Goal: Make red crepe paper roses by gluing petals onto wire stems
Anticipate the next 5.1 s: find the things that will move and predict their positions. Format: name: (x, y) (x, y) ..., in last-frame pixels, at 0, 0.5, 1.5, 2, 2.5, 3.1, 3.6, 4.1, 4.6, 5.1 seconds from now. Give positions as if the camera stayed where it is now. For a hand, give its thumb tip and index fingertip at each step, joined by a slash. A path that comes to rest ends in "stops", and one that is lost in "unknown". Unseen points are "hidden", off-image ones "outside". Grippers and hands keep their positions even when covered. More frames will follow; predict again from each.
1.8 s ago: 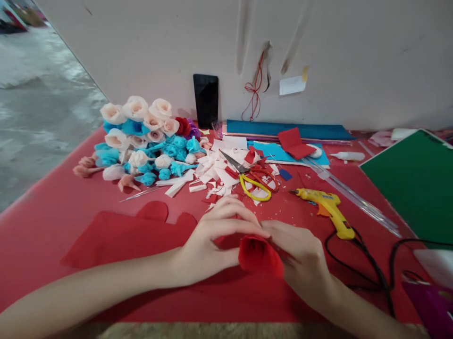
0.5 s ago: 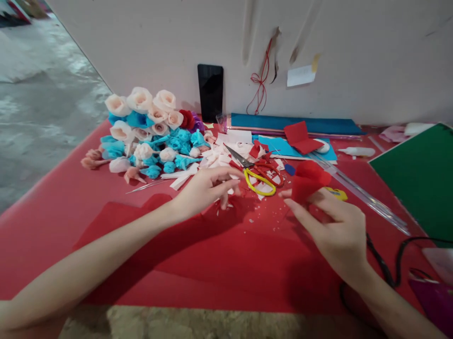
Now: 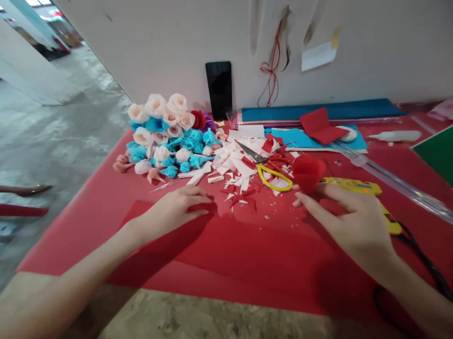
red crepe paper rose on wire stem: (309, 175) (301, 178) (246, 270) (247, 270) (246, 270) (246, 271) (246, 271) (245, 271) (246, 269) (276, 244)
red crepe paper petal: (222, 205) (222, 205) (222, 205) (222, 205) (222, 205) (222, 205) (222, 205) (212, 212) (203, 209) (247, 216)
left hand: (208, 207)/(216, 206) (205, 207)/(213, 206) (202, 218)/(210, 221) (200, 213)/(211, 220) (204, 215)/(211, 219) (201, 221)/(210, 221) (201, 221)/(210, 220) (200, 214)/(204, 219) (196, 201)/(197, 204) (248, 206)/(250, 206)
right hand: (302, 194)/(302, 197) (296, 197)/(301, 204) (266, 271)/(262, 273) (265, 272)/(262, 273) (265, 272)/(262, 272) (266, 273)/(260, 272) (264, 272)/(261, 272) (265, 273)/(259, 273) (267, 271)/(261, 273) (279, 239)/(271, 242)

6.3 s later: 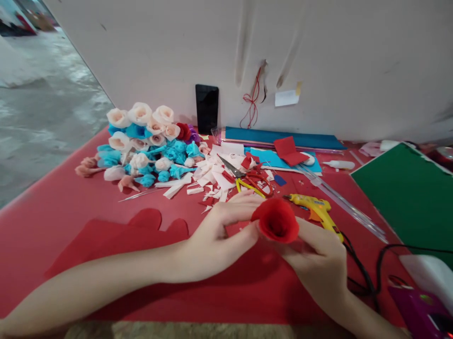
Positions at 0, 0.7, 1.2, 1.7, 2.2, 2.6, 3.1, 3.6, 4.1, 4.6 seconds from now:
red crepe paper rose on wire stem: (277, 221) (281, 226) (268, 206) (269, 208) (269, 212) (279, 211) (263, 241) (263, 243) (261, 240) (256, 235)
red crepe paper petal: (253, 224) (259, 227) (259, 215) (261, 217) (262, 220) hidden hidden hidden hidden hidden
left hand: (267, 224)/(284, 239) (280, 245)/(290, 230) (274, 226)/(286, 221) (275, 230)/(280, 234) (279, 234)/(282, 230) (254, 205)/(275, 176) (260, 254)/(299, 226) (264, 259)/(274, 254) (256, 256)/(269, 255) (265, 250)/(267, 247)
right hand: (272, 228)/(276, 243) (275, 230)/(277, 246) (260, 241)/(264, 239) (271, 237)/(270, 242) (268, 235)/(263, 231) (284, 237)/(285, 249) (273, 256)/(280, 260) (275, 260)/(286, 265) (274, 256)/(285, 264) (294, 212)/(292, 224)

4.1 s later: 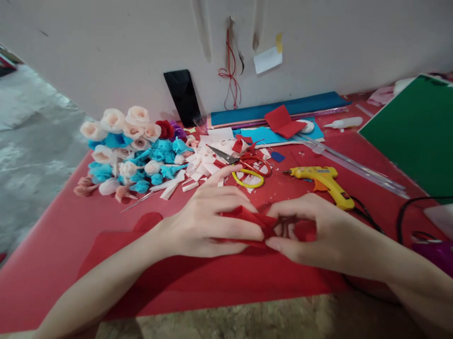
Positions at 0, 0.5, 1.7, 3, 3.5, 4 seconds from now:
red crepe paper rose on wire stem: (251, 225) (242, 222) (244, 211) (248, 213) (249, 220) (247, 220)
left hand: (248, 242)/(260, 239) (252, 236)/(255, 232) (249, 225)/(253, 223) (253, 230)/(257, 225) (255, 233)/(263, 226) (253, 230)/(258, 228)
right hand: (267, 238)/(281, 245) (285, 188)/(286, 200) (282, 218)/(278, 225) (265, 223)/(259, 218) (268, 224)/(270, 229) (266, 226)/(265, 222)

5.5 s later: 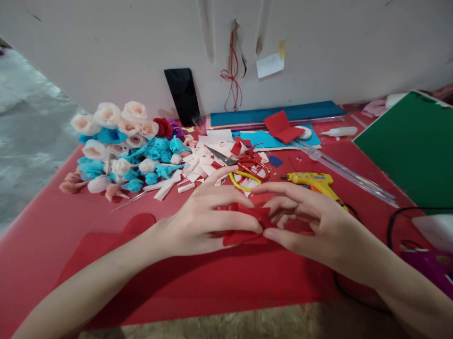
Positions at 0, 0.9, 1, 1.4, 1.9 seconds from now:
red crepe paper rose on wire stem: (246, 222) (229, 239) (226, 238) (232, 237) (232, 226)
left hand: (253, 233)/(257, 230) (237, 252)/(242, 246) (234, 246)/(239, 242) (234, 239)/(244, 239) (233, 231)/(240, 228)
right hand: (266, 230)/(255, 192) (281, 188)/(277, 202) (279, 192)/(274, 201) (301, 180)/(305, 153) (320, 186)/(321, 181)

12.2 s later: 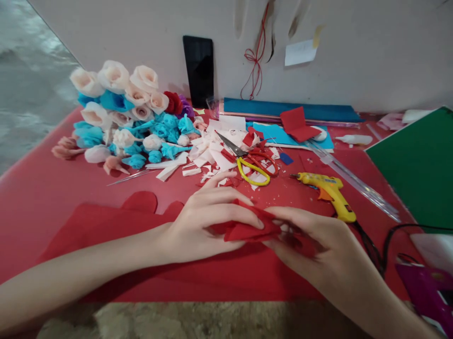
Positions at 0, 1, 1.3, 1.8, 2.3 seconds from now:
red crepe paper rose on wire stem: (251, 225) (249, 219) (248, 219) (247, 218) (247, 215)
left hand: (255, 233)/(257, 227) (253, 229)/(259, 223) (253, 229)/(259, 225) (251, 227)/(256, 225) (254, 227)/(260, 218)

